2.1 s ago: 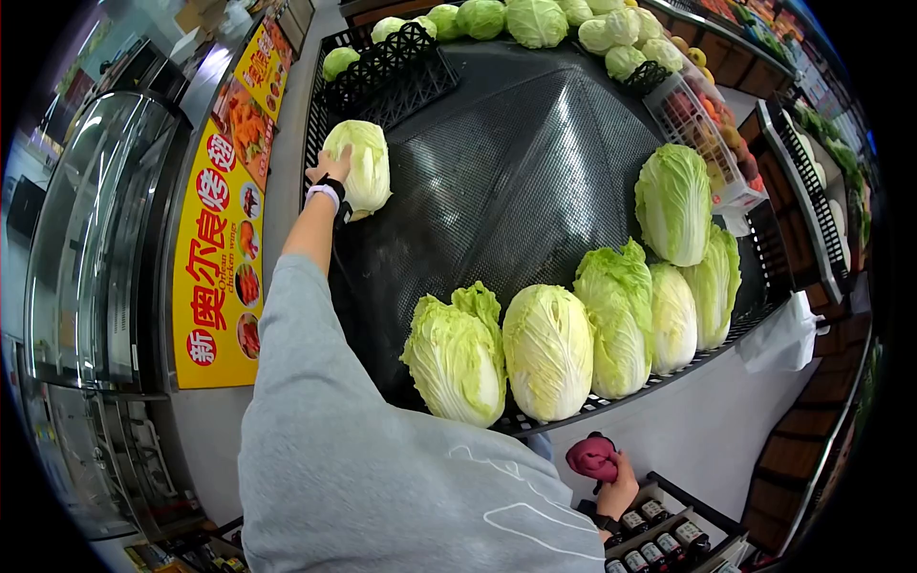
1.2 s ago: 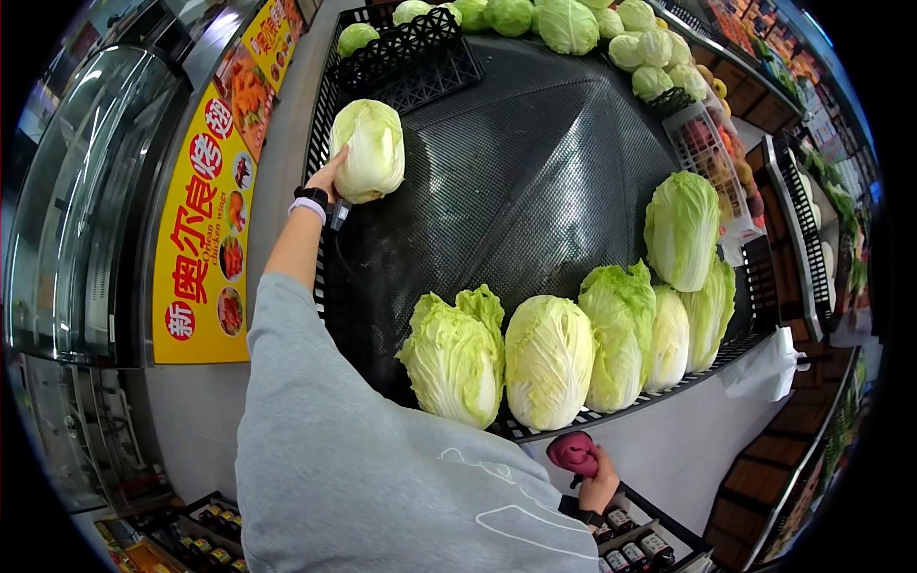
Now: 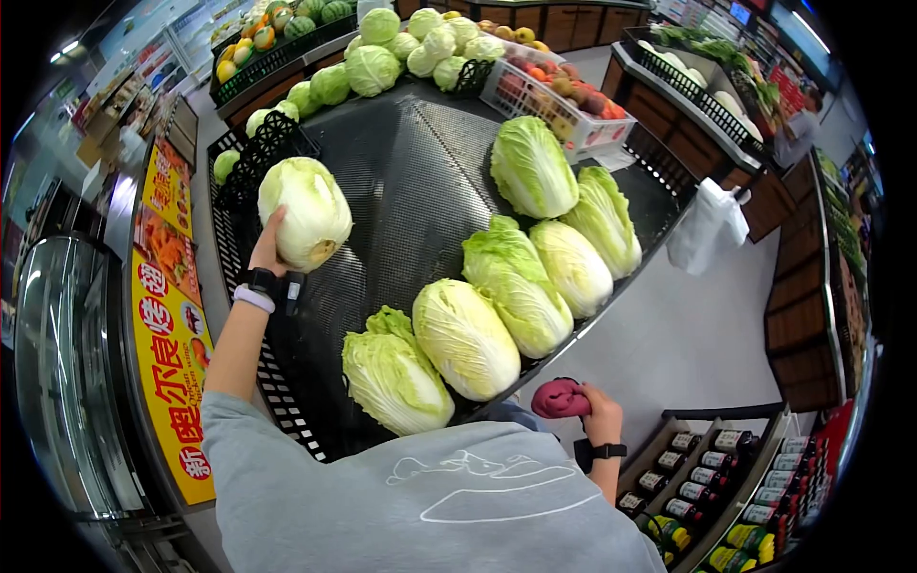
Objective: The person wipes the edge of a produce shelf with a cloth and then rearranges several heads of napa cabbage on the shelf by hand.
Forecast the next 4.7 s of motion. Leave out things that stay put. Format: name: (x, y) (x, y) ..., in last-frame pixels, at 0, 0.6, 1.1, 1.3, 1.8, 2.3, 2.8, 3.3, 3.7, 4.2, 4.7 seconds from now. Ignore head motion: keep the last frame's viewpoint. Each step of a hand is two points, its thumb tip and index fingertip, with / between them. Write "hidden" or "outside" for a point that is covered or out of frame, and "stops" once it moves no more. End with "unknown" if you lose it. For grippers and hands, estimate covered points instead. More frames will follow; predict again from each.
pale napa cabbage: (305, 213) (435, 180) (467, 178) (469, 179) (468, 179) (451, 177) (407, 220) stops
maroon and black cloth bundle: (560, 400) (589, 391) (606, 379) (600, 377) (597, 373) (608, 372) (595, 360) (583, 351) (581, 350) (615, 335) (485, 419)
left hand: (281, 202)/(292, 205) (446, 171)/(394, 193) (484, 186)/(424, 183) (488, 190)/(428, 185) (481, 166)/(407, 152) (462, 163)/(399, 151) (413, 206)/(353, 201) (411, 212)/(357, 200) (418, 204)/(351, 205) (312, 234)/(318, 254) (518, 439)/(483, 372)
right hand: (586, 401)/(582, 385) (613, 396)/(612, 378) (626, 384)/(627, 367) (621, 381)/(620, 363) (619, 375)/(616, 358) (629, 375)/(626, 358) (616, 362)/(613, 347) (602, 348)/(598, 333) (601, 340)/(593, 328) (631, 331)/(627, 323) (513, 400)/(492, 390)

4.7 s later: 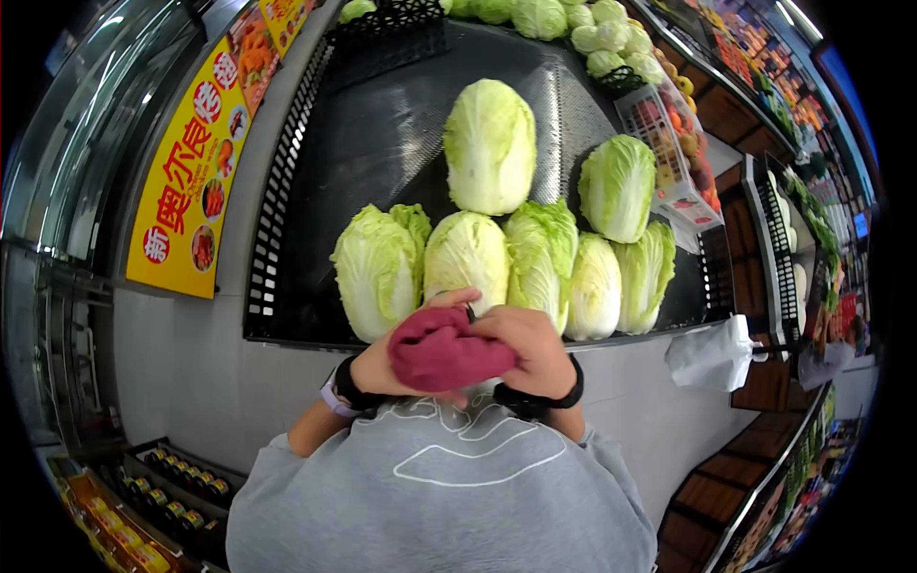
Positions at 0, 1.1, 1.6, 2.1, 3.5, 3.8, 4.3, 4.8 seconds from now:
leafy green napa cabbage: (381, 272) (381, 272) (377, 270) (368, 266) (366, 234) (405, 233) (627, 208) (604, 134)
maroon and black cloth bundle: (447, 351) (306, 292) (299, 290) (297, 289) (256, 295) (256, 321) (277, 312) (271, 311)
left hand: (460, 391)/(476, 308) (305, 293)/(326, 275) (293, 284)/(316, 275) (292, 281)/(313, 275) (251, 318)/(303, 250) (239, 336)/(274, 319) (276, 317)/(288, 279) (266, 309)/(283, 280)
right hand: (484, 351)/(475, 327) (386, 318)/(393, 317) (374, 325)/(410, 303) (351, 312)/(403, 257) (376, 260)/(405, 209) (455, 258)/(433, 214) (664, 240)/(652, 210) (636, 140)/(629, 126)

